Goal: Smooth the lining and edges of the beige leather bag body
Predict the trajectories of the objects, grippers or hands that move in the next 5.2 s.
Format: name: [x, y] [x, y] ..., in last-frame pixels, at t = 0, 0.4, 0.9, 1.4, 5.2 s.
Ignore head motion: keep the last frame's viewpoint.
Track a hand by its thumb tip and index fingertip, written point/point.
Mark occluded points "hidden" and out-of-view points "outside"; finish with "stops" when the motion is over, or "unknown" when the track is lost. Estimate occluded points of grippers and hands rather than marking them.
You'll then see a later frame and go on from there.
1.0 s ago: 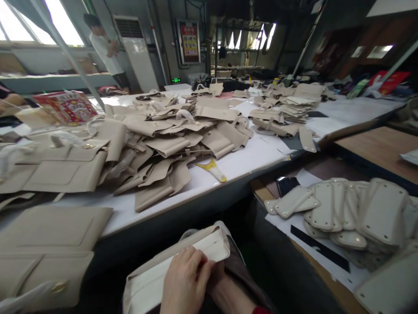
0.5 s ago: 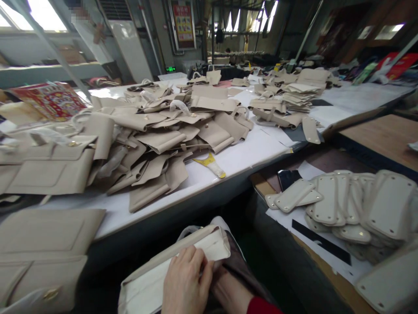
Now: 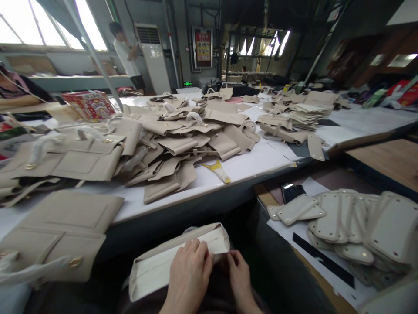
beige leather bag body: [178, 260] [177, 264] [176, 263] [173, 263] [198, 226]
left hand: [206, 251]/[206, 260] [204, 256]/[205, 260] [197, 263]/[201, 268] [180, 271]/[184, 272] [237, 212]/[222, 238]
right hand: [228, 253]/[225, 257] [227, 287]/[213, 266] [218, 285]/[208, 263] [197, 294]/[189, 273] [234, 200]/[231, 213]

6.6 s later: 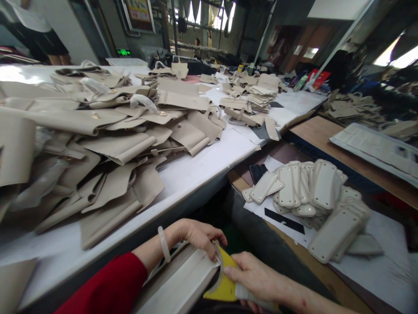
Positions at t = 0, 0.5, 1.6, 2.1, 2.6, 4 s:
beige leather bag body: [182, 281] [181, 275] [190, 284] [188, 280] [184, 292] [177, 296]
yellow notched scraper tool: [229, 283] [219, 280] [218, 240] [207, 230] [224, 221] [218, 232]
left hand: [216, 270]/[228, 249] [211, 261]/[228, 239] [207, 243]/[212, 245] [205, 241]/[204, 260] [206, 245]/[205, 250] [203, 243]/[207, 239]
right hand: [226, 271]/[226, 280] [214, 269]/[216, 283] [211, 232]/[201, 247] [195, 234]/[197, 247] [219, 230]/[222, 231] [201, 228]/[212, 223]

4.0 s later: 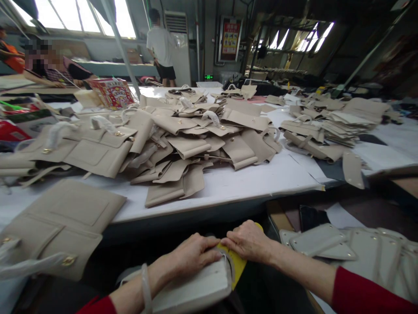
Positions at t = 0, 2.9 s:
beige leather bag body: [186, 286] [141, 293]
yellow notched scraper tool: [239, 256] [121, 275]
left hand: [221, 255]/[226, 255] [83, 287]/[105, 274]
right hand: [223, 240]/[235, 244] [90, 284]/[120, 264]

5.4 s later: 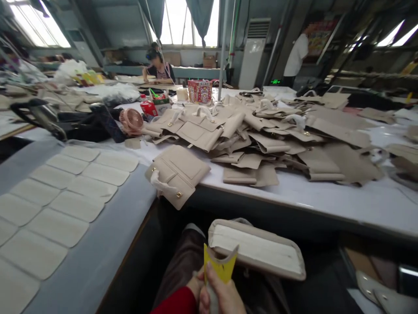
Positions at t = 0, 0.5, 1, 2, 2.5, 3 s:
yellow notched scraper tool: [218, 272] [215, 262] [218, 260] hidden hidden [317, 231]
right hand: [210, 263]/[198, 279] [211, 247]/[196, 259] [211, 247]/[198, 260] unknown

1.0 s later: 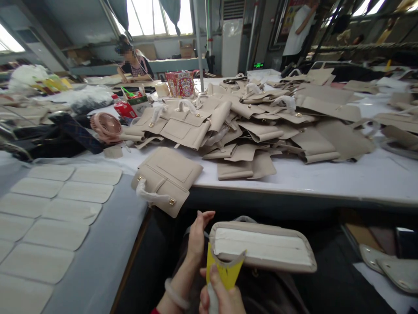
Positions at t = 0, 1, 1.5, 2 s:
beige leather bag body: [263, 249] [263, 248] [266, 253] [268, 258]
yellow notched scraper tool: [222, 274] hidden hidden [324, 221]
left hand: [201, 213]/[217, 216] [238, 219]/[229, 229] unknown

